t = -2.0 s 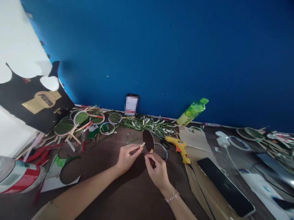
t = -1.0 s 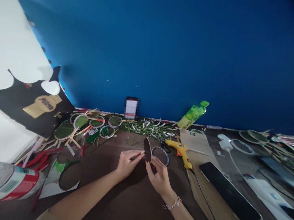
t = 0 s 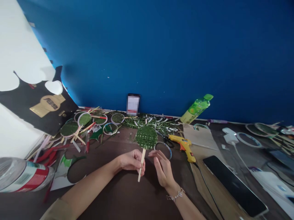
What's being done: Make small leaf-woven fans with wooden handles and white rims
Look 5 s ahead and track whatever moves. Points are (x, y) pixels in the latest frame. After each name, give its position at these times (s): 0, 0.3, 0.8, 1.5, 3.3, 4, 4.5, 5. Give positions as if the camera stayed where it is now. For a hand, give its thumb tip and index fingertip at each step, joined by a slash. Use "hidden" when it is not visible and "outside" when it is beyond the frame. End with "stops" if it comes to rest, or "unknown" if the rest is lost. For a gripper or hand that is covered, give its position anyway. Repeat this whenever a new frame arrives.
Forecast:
round leaf-woven fan with black back and wooden handle: (146, 143) (147, 147) (147, 148) (144, 135) (151, 155) (151, 162) (156, 164) (151, 147)
left hand: (139, 166)/(142, 166) (137, 170)/(141, 170) (136, 171)/(140, 172) (143, 155)/(145, 155) unknown
right hand: (156, 157)/(149, 158) (155, 157)/(148, 157) (155, 157)/(149, 156) (155, 157)/(151, 155) (164, 188)/(161, 192) (168, 191)/(162, 197) (167, 192)/(163, 197) (163, 180)/(160, 186)

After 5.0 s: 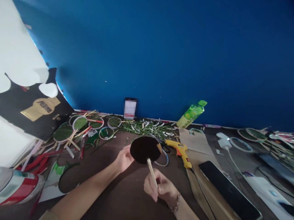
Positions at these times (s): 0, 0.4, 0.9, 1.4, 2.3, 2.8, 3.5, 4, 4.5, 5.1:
round leaf-woven fan with black back and wooden handle: (147, 153) (133, 146) (126, 137) (130, 133) (135, 133) (146, 138) (126, 130) (134, 134) (152, 129) (136, 138)
left hand: (134, 148)/(134, 151) (145, 173)/(149, 165) (142, 161)/(143, 157) (131, 149)/(132, 153) (131, 155)/(130, 155) (135, 163)/(137, 158) (139, 150)/(140, 146) (145, 160)/(146, 150) (118, 138)/(118, 135) (117, 140)/(115, 137)
right hand: (159, 189)/(156, 194) (153, 177)/(152, 184) (148, 165)/(143, 173) (134, 158)/(123, 152) (156, 157)/(154, 152) (160, 157)/(158, 154) (149, 160)/(148, 156) (150, 160)/(147, 158) (158, 156)/(154, 156) (155, 157)/(152, 159)

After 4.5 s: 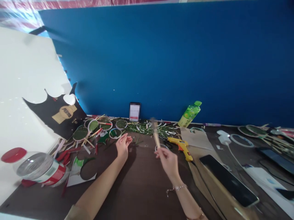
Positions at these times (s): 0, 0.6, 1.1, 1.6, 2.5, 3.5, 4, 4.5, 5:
round leaf-woven fan with black back and wooden handle: (154, 127) (141, 135) (155, 127) (160, 126) (133, 136) (138, 123) (133, 128) (145, 116) (146, 115)
right hand: (160, 148)/(157, 150) (158, 150)/(156, 153) (162, 150)/(160, 150) (165, 150)/(162, 148) (157, 144)/(156, 146) (157, 139)/(155, 139) (156, 135)/(154, 139) (159, 135)/(158, 137) (162, 134)/(161, 135)

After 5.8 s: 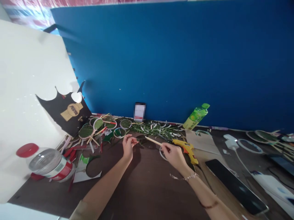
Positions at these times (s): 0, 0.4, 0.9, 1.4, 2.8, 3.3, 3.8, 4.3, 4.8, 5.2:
round leaf-woven fan with black back and wooden handle: (142, 136) (151, 117) (141, 134) (164, 105) (145, 130) (163, 109) (146, 133) (139, 134) (140, 136) (140, 137)
left hand: (132, 138)/(131, 135) (133, 138)/(131, 135) (132, 138)/(131, 135) (132, 138)/(132, 136) (132, 139)/(131, 137) (132, 138)/(131, 137) (134, 138)/(133, 137) (148, 146)/(149, 142) (149, 147)/(149, 146) (150, 150)/(149, 147)
right hand: (166, 140)/(164, 145) (170, 135)/(166, 136) (165, 139)/(163, 144) (178, 134)/(174, 135) (170, 138)/(169, 145) (178, 136)/(174, 137) (167, 146)/(164, 148) (156, 152)/(153, 152) (154, 154)/(151, 154) (155, 154)/(151, 151)

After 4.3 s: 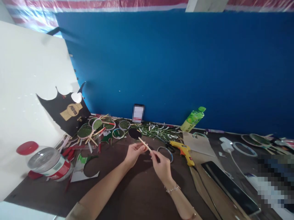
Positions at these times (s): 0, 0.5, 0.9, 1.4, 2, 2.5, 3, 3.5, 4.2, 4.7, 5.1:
round leaf-woven fan with black back and wooden handle: (136, 135) (137, 137) (137, 139) (137, 138) (137, 136) (137, 136) (143, 148) (146, 155) (146, 151) (139, 140) (140, 142)
left hand: (145, 147)/(146, 143) (146, 148)/(146, 147) (146, 151)/(146, 148) (146, 149)/(146, 148) (146, 147)/(144, 146) (146, 147)/(145, 146) (139, 166)/(141, 165) (137, 172)/(139, 172) (141, 169)/(143, 169) (146, 147)/(146, 147) (148, 150)/(148, 150)
right hand: (152, 153)/(149, 153) (150, 155)/(148, 155) (152, 155)/(148, 152) (151, 156)/(148, 152) (148, 156)/(147, 155) (151, 154)/(148, 154) (156, 153)/(151, 155) (156, 153)/(157, 162) (156, 152)/(152, 155) (151, 155)/(150, 151) (151, 155)/(150, 154)

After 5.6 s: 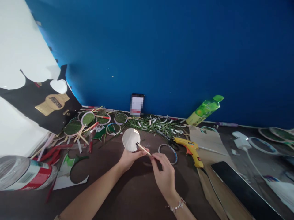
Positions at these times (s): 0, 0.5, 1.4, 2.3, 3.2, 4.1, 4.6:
round leaf-woven fan with black back and wooden handle: (133, 141) (132, 142) (135, 134) (129, 148) (125, 151) (128, 149) (128, 149)
green leaf-woven fan with white rim and wooden handle: (73, 128) (73, 128) (73, 128) (73, 128) (73, 128) (73, 128) (83, 120)
left hand: (145, 152)/(144, 149) (145, 153)/(144, 150) (142, 159)/(144, 147) (119, 150)/(118, 148) (115, 171)/(122, 166) (84, 141)/(82, 136) (78, 139)/(78, 134)
right hand: (152, 158)/(150, 157) (153, 158)/(151, 157) (153, 158)/(151, 157) (149, 160)/(149, 154) (124, 167)/(122, 163) (154, 153)/(150, 144) (154, 159)/(151, 151)

